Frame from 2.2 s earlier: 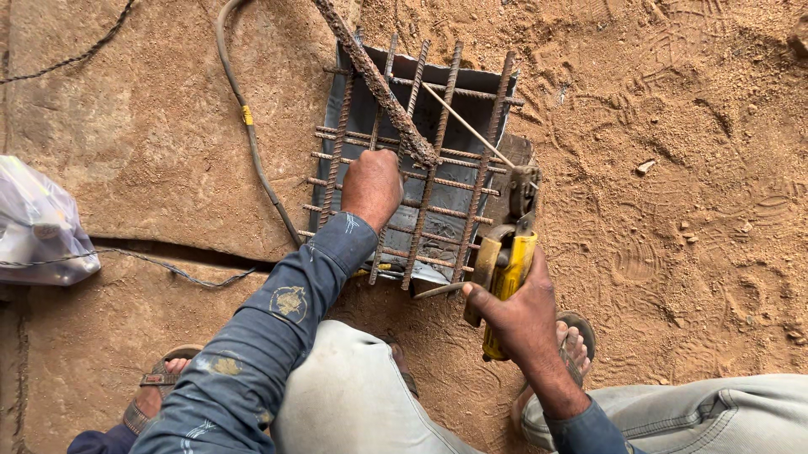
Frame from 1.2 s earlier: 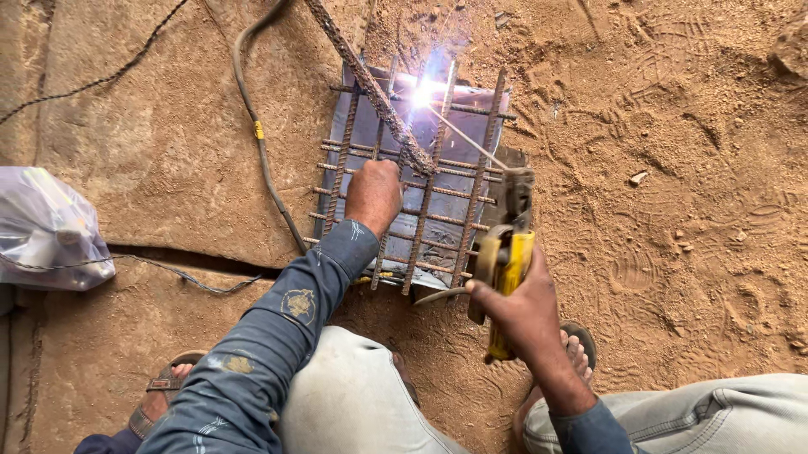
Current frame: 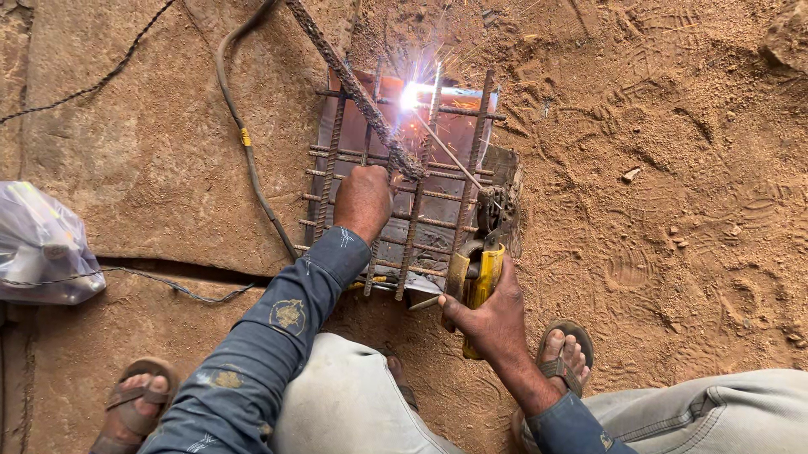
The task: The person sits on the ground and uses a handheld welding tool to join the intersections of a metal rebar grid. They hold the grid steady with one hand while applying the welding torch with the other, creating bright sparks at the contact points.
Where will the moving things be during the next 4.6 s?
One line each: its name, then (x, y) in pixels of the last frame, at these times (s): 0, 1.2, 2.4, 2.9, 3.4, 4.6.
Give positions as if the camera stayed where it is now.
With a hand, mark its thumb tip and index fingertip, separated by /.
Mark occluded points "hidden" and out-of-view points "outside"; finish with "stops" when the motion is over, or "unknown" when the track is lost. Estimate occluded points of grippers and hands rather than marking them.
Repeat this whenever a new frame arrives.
yellow welding electrode holder with rod: (484, 271) (489, 268) (541, 285) (530, 280) stops
left hand: (381, 185)/(379, 187) (391, 190)/(380, 191) (433, 195)/(418, 196) (434, 202)/(421, 202) (436, 194)/(424, 191) (434, 202)/(420, 202)
right hand: (440, 298)/(480, 257) (453, 289)/(483, 261) (493, 304)/(532, 272) (483, 296)/(523, 265) (493, 299)/(536, 262) (505, 292)/(522, 267)

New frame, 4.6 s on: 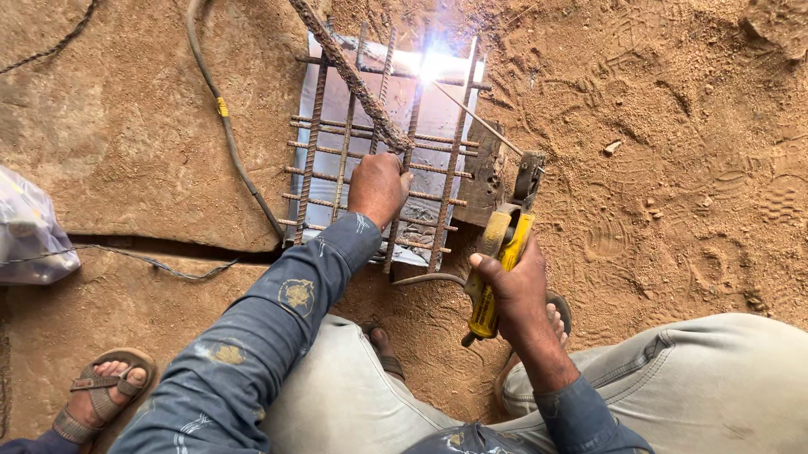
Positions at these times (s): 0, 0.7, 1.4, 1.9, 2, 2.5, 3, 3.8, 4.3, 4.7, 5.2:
yellow welding electrode holder with rod: (508, 243) (494, 249) (495, 251) (493, 252) (494, 253) (499, 256) (532, 257) stops
left hand: (413, 176)/(400, 177) (411, 177)/(399, 178) (411, 177)/(401, 178) (412, 179)/(399, 178) (412, 178)/(399, 177) (410, 177)/(397, 179) (406, 169)/(393, 170) (452, 149)/(439, 156) (435, 152)/(429, 155) (438, 157)/(429, 159) (429, 143)/(431, 149)
right hand: (478, 256)/(496, 234) (462, 260)/(485, 236) (476, 260)/(483, 245) (477, 261)/(480, 236) (483, 259)/(480, 234) (507, 253)/(485, 228) (540, 258)/(522, 228) (540, 261)/(525, 229) (538, 258)/(525, 226) (526, 256)/(522, 224) (522, 253)/(524, 230)

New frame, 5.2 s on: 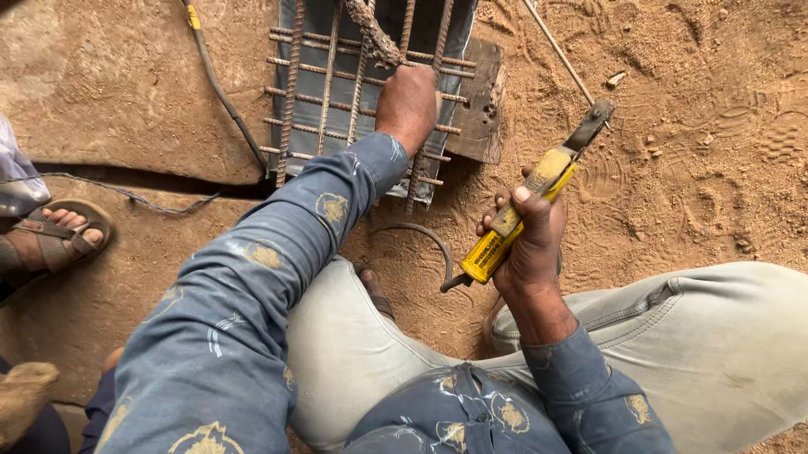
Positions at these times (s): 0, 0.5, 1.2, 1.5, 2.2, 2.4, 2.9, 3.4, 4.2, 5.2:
yellow welding electrode holder with rod: (533, 199) (523, 185) (517, 181) (517, 182) (521, 189) (519, 190) (516, 190) (513, 188) stops
left hand: (424, 86)/(426, 93) (428, 99)/(423, 104) (436, 105)/(424, 109) (437, 104)/(424, 108) (421, 107)/(424, 108) (420, 106)/(423, 106) (433, 105)/(425, 110) stops
right hand: (524, 193)/(526, 173) (476, 195)/(517, 169) (475, 187)/(510, 165) (480, 190)/(512, 170) (509, 183)/(512, 175) (508, 182)/(510, 173) (513, 183)/(504, 167) (501, 182)/(502, 171) (502, 184)/(502, 172) (498, 182)/(499, 181)

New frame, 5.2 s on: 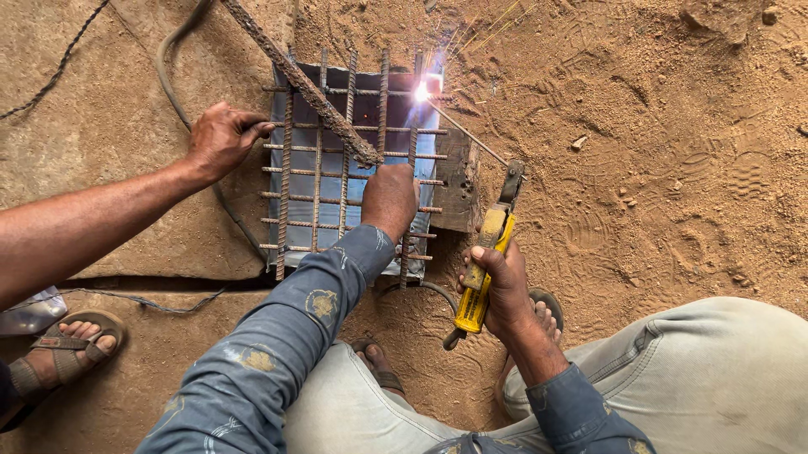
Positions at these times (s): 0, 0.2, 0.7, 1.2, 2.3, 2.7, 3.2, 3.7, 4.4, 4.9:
yellow welding electrode holder with rod: (490, 250) (488, 249) (506, 242) (505, 241) (501, 248) (484, 257) (481, 252) (474, 250) (477, 232) (478, 232)
left hand: (418, 180)/(407, 183) (417, 181)/(405, 184) (414, 180)/(403, 182) (313, 112)/(311, 104) (356, 117)/(350, 108) (251, 108)/(252, 104) (252, 115)/(251, 110) (255, 118)/(255, 108) (254, 118)/(256, 108) (227, 89)/(229, 87)
right hand: (476, 248)/(481, 243) (474, 248)/(481, 241) (490, 249)/(497, 218) (490, 246)/(496, 217) (474, 256)/(488, 242) (454, 265)/(478, 243) (449, 259)/(475, 236) (448, 257)/(466, 237) (446, 239)/(476, 216) (448, 240)/(474, 216)

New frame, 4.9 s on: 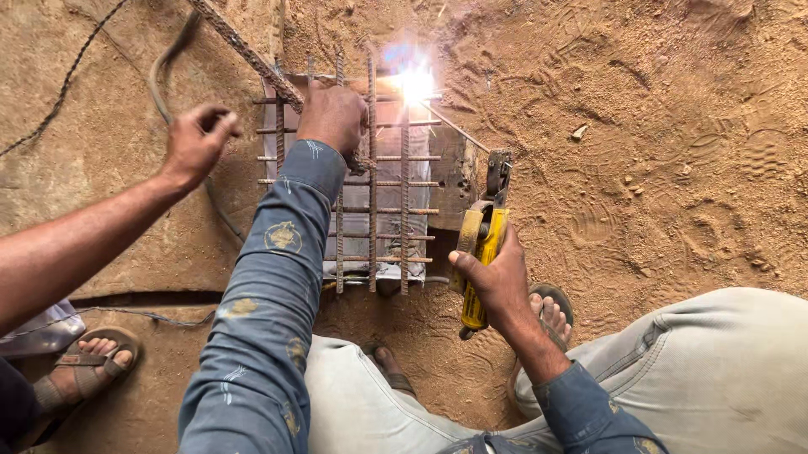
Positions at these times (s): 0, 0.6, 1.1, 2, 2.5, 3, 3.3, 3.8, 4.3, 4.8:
yellow welding electrode holder with rod: (485, 245) (483, 263) (484, 262) (483, 262) (483, 262) (481, 262) (480, 261) (480, 259) (482, 259) (494, 257)
left hand: (227, 120)/(229, 117) (345, 121)/(349, 122) (354, 128)/(362, 125) (349, 125)/(358, 124) (347, 123)/(354, 125) (350, 132)/(356, 126) (352, 134)/(355, 126) (347, 126)/(359, 127) (348, 128)/(360, 124) (353, 137)/(351, 127)
right hand: (454, 257)/(480, 228) (454, 271)/(474, 250) (460, 270)/(474, 247) (467, 268)/(471, 251) (466, 267)/(470, 254) (466, 267)/(471, 253) (463, 266)/(468, 249) (465, 266)/(469, 247) (465, 262)/(469, 252) (477, 259)/(483, 251)

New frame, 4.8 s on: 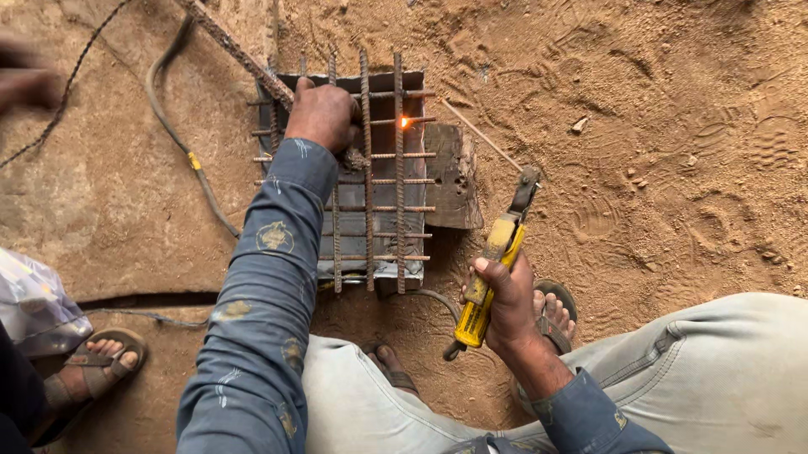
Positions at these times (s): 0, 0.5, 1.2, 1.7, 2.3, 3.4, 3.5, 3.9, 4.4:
yellow welding electrode holder with rod: (499, 259) (499, 258) (487, 286) (480, 283) (484, 284) (483, 284) stops
left hand: (353, 134)/(351, 124) (379, 160)/(381, 159) (366, 152)/(373, 158) (369, 154)/(373, 158) (370, 153)/(374, 157) (372, 154)/(373, 157) stops
right hand: (480, 262)/(487, 252) (481, 261)/(490, 248) (459, 299)/(479, 270) (455, 292)/(472, 270) (469, 287)/(475, 272) (464, 287)/(471, 273) (465, 287)/(470, 272) (464, 287)/(472, 272) (456, 290)/(470, 266)

